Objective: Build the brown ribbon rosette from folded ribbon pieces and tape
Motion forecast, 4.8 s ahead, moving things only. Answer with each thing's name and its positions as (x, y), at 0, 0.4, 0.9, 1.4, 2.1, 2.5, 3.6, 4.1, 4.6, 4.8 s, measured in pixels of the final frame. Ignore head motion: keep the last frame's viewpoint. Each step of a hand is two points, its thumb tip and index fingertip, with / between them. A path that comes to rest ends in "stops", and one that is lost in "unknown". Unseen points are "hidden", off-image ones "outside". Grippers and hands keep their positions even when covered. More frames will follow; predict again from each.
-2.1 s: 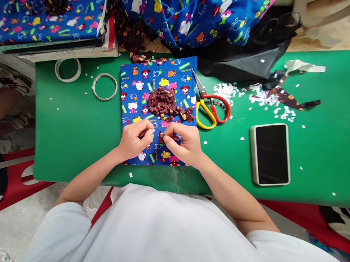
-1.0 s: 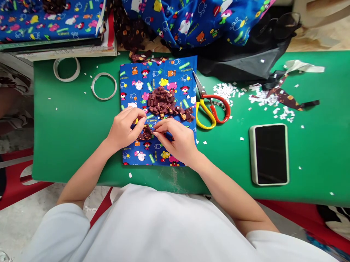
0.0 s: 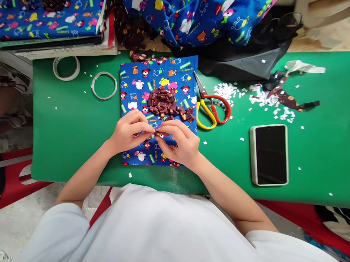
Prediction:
red and yellow scissors: (209, 104) (209, 104) (209, 104) (209, 104) (209, 104) (209, 104) (205, 102) (205, 101) (213, 97) (214, 96)
folded brown ribbon piece: (157, 132) (157, 131) (148, 135) (145, 137) (145, 135) (147, 134) hidden hidden hidden hidden
left hand: (155, 132)/(152, 132) (158, 138)/(155, 132) (142, 137)/(144, 136) (139, 137)/(142, 136) (140, 136)/(142, 135) (139, 142)/(143, 135) (139, 135)/(146, 121) (142, 139)/(150, 123) (154, 148)/(158, 124) (157, 148)/(160, 122)
right hand: (157, 137)/(155, 133) (160, 133)/(156, 135) (153, 136)/(153, 138) (150, 139)/(151, 142) (150, 139)/(147, 136) (154, 137)/(149, 136) (205, 107)/(212, 100) (203, 112)/(209, 106) (209, 110)/(215, 104) (212, 111)/(218, 104)

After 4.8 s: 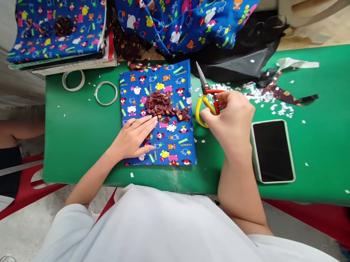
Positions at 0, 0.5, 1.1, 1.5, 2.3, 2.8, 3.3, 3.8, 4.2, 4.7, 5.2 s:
red and yellow scissors: (208, 97) (203, 96) (199, 102) (195, 103) (179, 117) (174, 119) stops
thin white tape roll: (106, 93) (106, 93) (106, 93) (106, 92) (138, 100) (144, 103) stops
left hand: (156, 148)/(158, 123) (164, 155)/(166, 136) (158, 131)/(170, 132) (112, 106)/(112, 102) (141, 116)/(130, 88) (144, 120)/(143, 101) (145, 119)/(145, 104) (143, 118)/(144, 104) (144, 119)/(145, 107) stops
right hand: (207, 111)/(212, 104) (203, 112)/(209, 104) (200, 114)/(207, 107) (195, 115)/(202, 109) (174, 125)/(185, 119) (177, 125)/(180, 118) (175, 125)/(179, 118) (175, 124)/(180, 118) (176, 123)/(181, 119) (176, 123)/(180, 118) (175, 122)/(183, 123)

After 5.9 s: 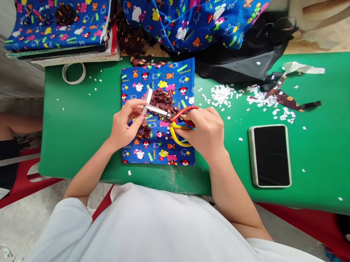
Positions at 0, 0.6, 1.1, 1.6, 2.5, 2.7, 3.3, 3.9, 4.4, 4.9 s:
red and yellow scissors: (173, 120) (173, 120) (172, 121) (181, 112) (202, 105) (206, 108) stops
thin white tape roll: (147, 102) (147, 101) (147, 101) (132, 91) (118, 94) stops
folded brown ribbon piece: hidden hidden hidden (166, 119) (166, 119) (166, 119) (168, 122) (162, 127) stops
left hand: (145, 118)/(147, 106) (145, 117)/(147, 108) (144, 116)/(147, 110) (134, 109)/(139, 104) (134, 106)/(136, 108) (141, 112)/(143, 113) (155, 127)/(155, 127) (164, 131)/(157, 131) (163, 131)/(155, 130) (162, 130)/(153, 129)
right hand: (176, 121)/(186, 126) (176, 119)/(188, 127) (175, 120)/(188, 128) (181, 117)/(191, 119) (192, 109)/(191, 109) (173, 119)/(173, 118) (170, 121)/(168, 124) (162, 126)/(164, 127) (162, 128)/(162, 129) (161, 128)/(161, 128)

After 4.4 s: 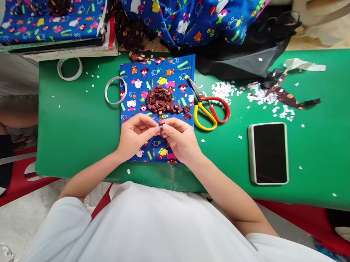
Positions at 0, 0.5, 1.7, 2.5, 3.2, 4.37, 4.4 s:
left hand: (163, 129)/(154, 128) (162, 128)/(152, 127) (160, 128)/(152, 126) (155, 133)/(159, 137) (155, 138)/(158, 142) (158, 130)/(158, 135) (158, 130)/(157, 135)
right hand: (161, 126)/(162, 127) (160, 126)/(161, 126) (160, 128)/(159, 128) (162, 130)/(164, 139) (157, 137)/(167, 147) (162, 129)/(161, 135) (162, 129)/(160, 135)

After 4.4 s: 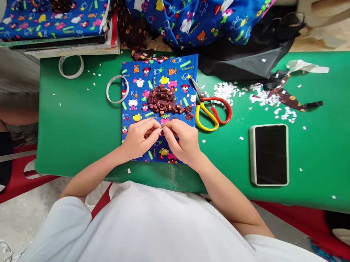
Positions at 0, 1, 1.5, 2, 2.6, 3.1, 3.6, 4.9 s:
left hand: (159, 130)/(159, 135) (161, 133)/(161, 138) (163, 137)/(162, 142) (162, 138)/(158, 145) (161, 140)/(158, 146) (161, 140)/(157, 146) (163, 140)/(158, 146) (163, 132)/(162, 137)
right hand: (164, 129)/(162, 135) (165, 133)/(167, 142) (167, 138)/(172, 147) (166, 139)/(173, 147) (167, 140)/(174, 149) (167, 141)/(175, 149) (167, 142)/(175, 149) (167, 126)/(167, 135)

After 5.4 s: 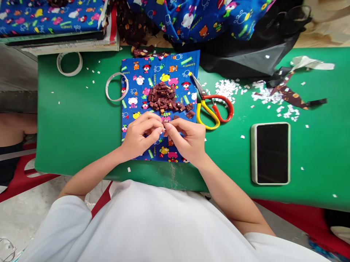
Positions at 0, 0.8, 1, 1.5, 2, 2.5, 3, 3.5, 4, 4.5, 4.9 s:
folded brown ribbon piece: (164, 127) (163, 127) (163, 122) (163, 122) (166, 127) (165, 128) (158, 121) (145, 122) (141, 126) (140, 128) (139, 128)
left hand: (162, 128)/(162, 133) (160, 126)/(162, 132) (159, 125)/(162, 131) (160, 125)/(161, 130) (166, 129)/(164, 136) (163, 128)/(161, 129) (156, 123)/(155, 123) (144, 122)/(143, 122) (140, 124)/(139, 125) stops
right hand: (166, 125)/(164, 134) (163, 129)/(167, 133) (198, 102)/(199, 107) (228, 97)/(229, 100) (168, 128)/(169, 123) (167, 127)/(169, 129) (162, 130)/(158, 123) (158, 134)/(151, 123) (151, 139)/(146, 132) (148, 140)/(144, 130) (141, 142)/(141, 127)

